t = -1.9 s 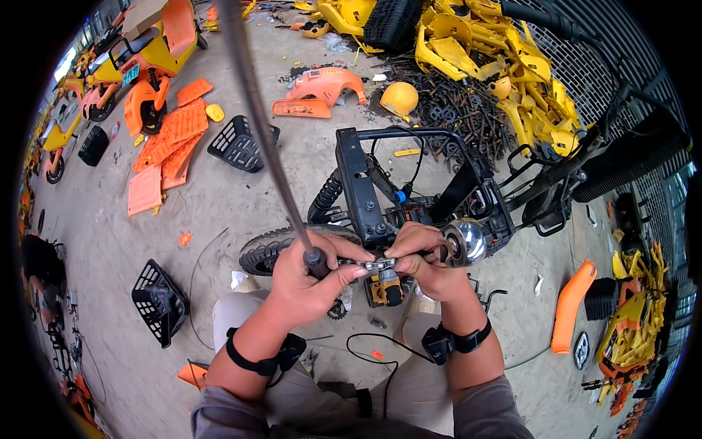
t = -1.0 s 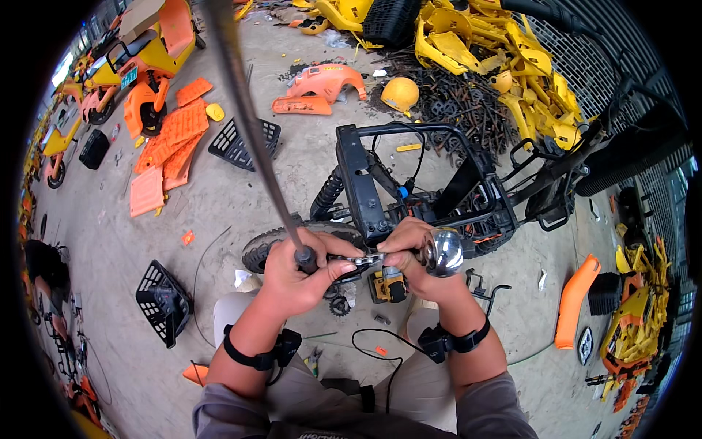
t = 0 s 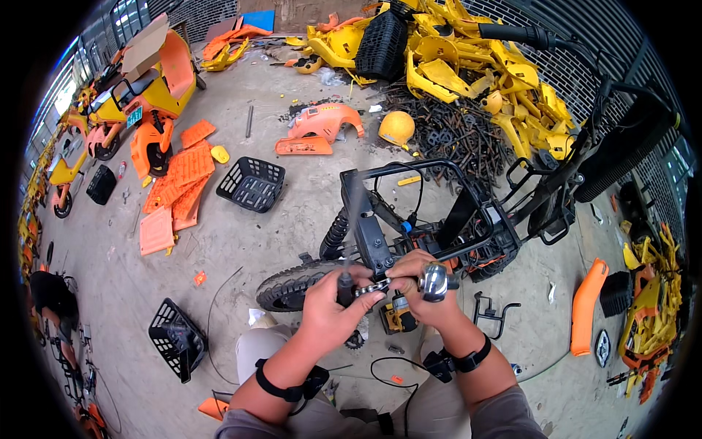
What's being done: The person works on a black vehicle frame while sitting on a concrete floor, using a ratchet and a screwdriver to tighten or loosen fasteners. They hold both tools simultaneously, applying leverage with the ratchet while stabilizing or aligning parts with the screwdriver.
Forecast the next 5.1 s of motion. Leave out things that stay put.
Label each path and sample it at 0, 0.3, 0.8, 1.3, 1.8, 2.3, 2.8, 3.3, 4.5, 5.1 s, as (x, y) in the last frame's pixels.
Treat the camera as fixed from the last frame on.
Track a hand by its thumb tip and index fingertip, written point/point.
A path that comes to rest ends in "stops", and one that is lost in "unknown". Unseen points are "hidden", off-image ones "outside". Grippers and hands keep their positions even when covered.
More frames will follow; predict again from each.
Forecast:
long black-handled screwdriver: (349, 250) (409, 253) (353, 223) (383, 220) (414, 216) (363, 213) (355, 212) (334, 205) (221, 256) (281, 186)
chrome ratchet with red grip: (426, 288) (426, 278) (426, 268) (462, 250) (445, 258) (418, 263) (414, 258) (413, 252) (394, 238) (394, 241)
metal roller chain: (375, 288) (377, 290) (379, 274) (393, 269) (406, 264) (381, 265) (376, 261) (372, 254) (364, 248) (366, 248)
left hand: (375, 294)/(360, 278) (374, 302)/(371, 287) (374, 287)/(371, 278) (397, 265)/(383, 260) (401, 281)/(389, 270) (378, 276)/(375, 264) (366, 268)/(361, 258) (355, 253)/(348, 249) (220, 244)/(210, 230) (201, 124)/(247, 100)
right hand: (390, 283)/(392, 276) (387, 287)/(389, 281) (391, 268)/(390, 259) (427, 257)/(422, 250) (420, 264)/(419, 252) (394, 268)/(393, 256) (390, 263)/(397, 254) (392, 254)/(391, 246) (382, 249)/(380, 241) (382, 249)/(381, 244)

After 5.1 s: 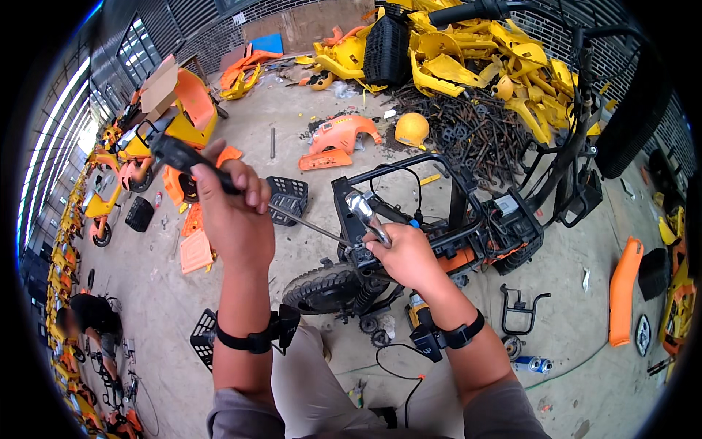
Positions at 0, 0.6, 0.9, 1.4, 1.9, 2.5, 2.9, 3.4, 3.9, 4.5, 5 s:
long black-handled screwdriver: (254, 200) (271, 188) (274, 190) (284, 176) (288, 171) (293, 166) (306, 166) (321, 169) (320, 183) (301, 203) (306, 240)
left hand: (190, 167)/(223, 143) (221, 150)/(241, 129) (224, 152)/(249, 125) (235, 129)/(269, 110) (250, 126)/(277, 122) (266, 120)/(287, 131) (287, 115)/(300, 128) (305, 120)/(312, 132) (302, 138)/(310, 150) (284, 175)/(285, 175) (325, 226)/(327, 220)

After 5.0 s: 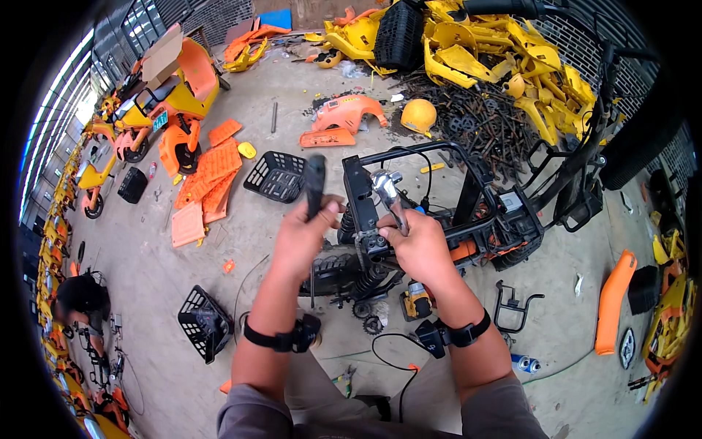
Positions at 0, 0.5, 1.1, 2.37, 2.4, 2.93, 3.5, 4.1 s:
long black-handled screwdriver: (314, 219) (342, 243) (350, 256) (353, 248) (353, 248) (347, 244) (341, 241) (335, 235)
chrome ratchet with red grip: (401, 222) (414, 237) (411, 248) (409, 236) (410, 237) (409, 238) (405, 239) (396, 230)
metal roller chain: (367, 233) (377, 238) (380, 250) (378, 240) (379, 241) (377, 243) (373, 241) (366, 234)
left hand: (335, 207)/(336, 200) (367, 248)/(362, 236) (374, 264)/(369, 253) (372, 250)/(363, 242) (373, 250)/(364, 242) (368, 243)/(365, 244) (364, 236)/(362, 241) (360, 231)/(356, 234)
right hand: (385, 233)/(386, 226) (393, 237)/(398, 234) (385, 258)/(392, 237) (386, 237)/(392, 225) (387, 237)/(392, 226) (385, 233)/(391, 226) (383, 234)/(385, 229) (379, 226)/(382, 224)

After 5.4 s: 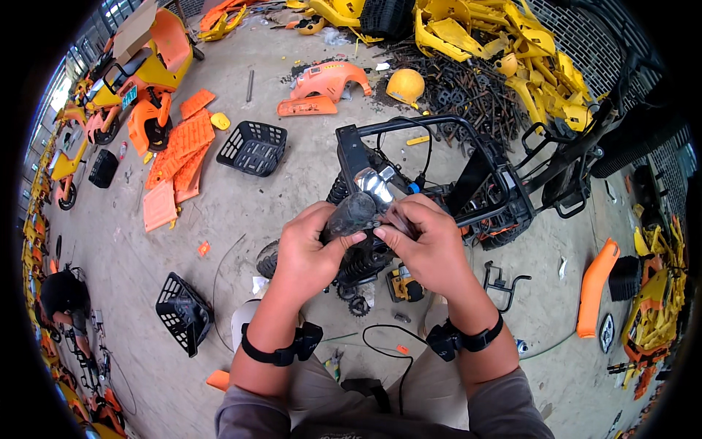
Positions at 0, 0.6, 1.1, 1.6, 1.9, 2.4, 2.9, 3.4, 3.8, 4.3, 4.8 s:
long black-handled screwdriver: (340, 225) (335, 229) (334, 239) (320, 237) (309, 231) (273, 240) (248, 276) (244, 298) (249, 296) (253, 299) (257, 297)
chrome ratchet with red grip: (406, 226) (399, 225) (402, 224) (420, 219) (441, 222) (569, 307) (479, 309) (464, 298) (462, 297) (450, 296) (441, 297)
metal roller chain: (371, 229) (365, 230) (368, 238) (355, 230) (419, 214) (532, 288) (445, 298) (448, 283) (439, 288) (426, 285) (411, 280)
left hand: (357, 237)/(348, 223) (360, 242)/(350, 228) (363, 247)/(356, 238) (352, 242)/(342, 230) (340, 234)/(330, 224) (308, 235)/(300, 227) (267, 283)/(258, 275) (276, 295)/(273, 284) (273, 300)/(276, 291) (278, 303)/(278, 292) (279, 298)/(277, 291)
right hand: (382, 232)/(389, 217) (379, 231)/(388, 216) (384, 230)/(394, 217) (394, 219)/(400, 216) (427, 200)/(428, 194) (630, 300)/(625, 267) (495, 279)/(491, 269) (462, 268)/(460, 263) (459, 269)/(457, 267) (432, 278)/(434, 272) (418, 286)/(420, 281)

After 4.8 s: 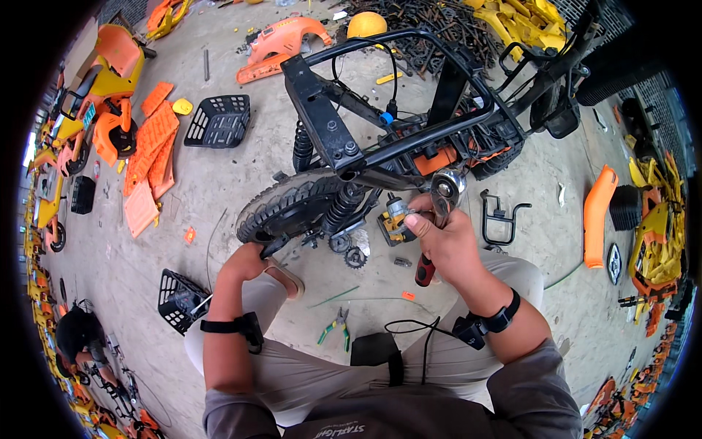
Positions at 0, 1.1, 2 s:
long black-handled screwdriver: (246, 269) (314, 227) (307, 247)
chrome ratchet with red grip: (437, 228) (381, 232) (365, 239)
metal roller chain: (401, 217) (351, 227) (328, 212)
left hand: (269, 265)/(265, 258) (344, 234)/(334, 222) (326, 221)/(321, 210)
right hand: (408, 219)/(410, 213) (343, 232)/(352, 222) (339, 210)/(331, 221)

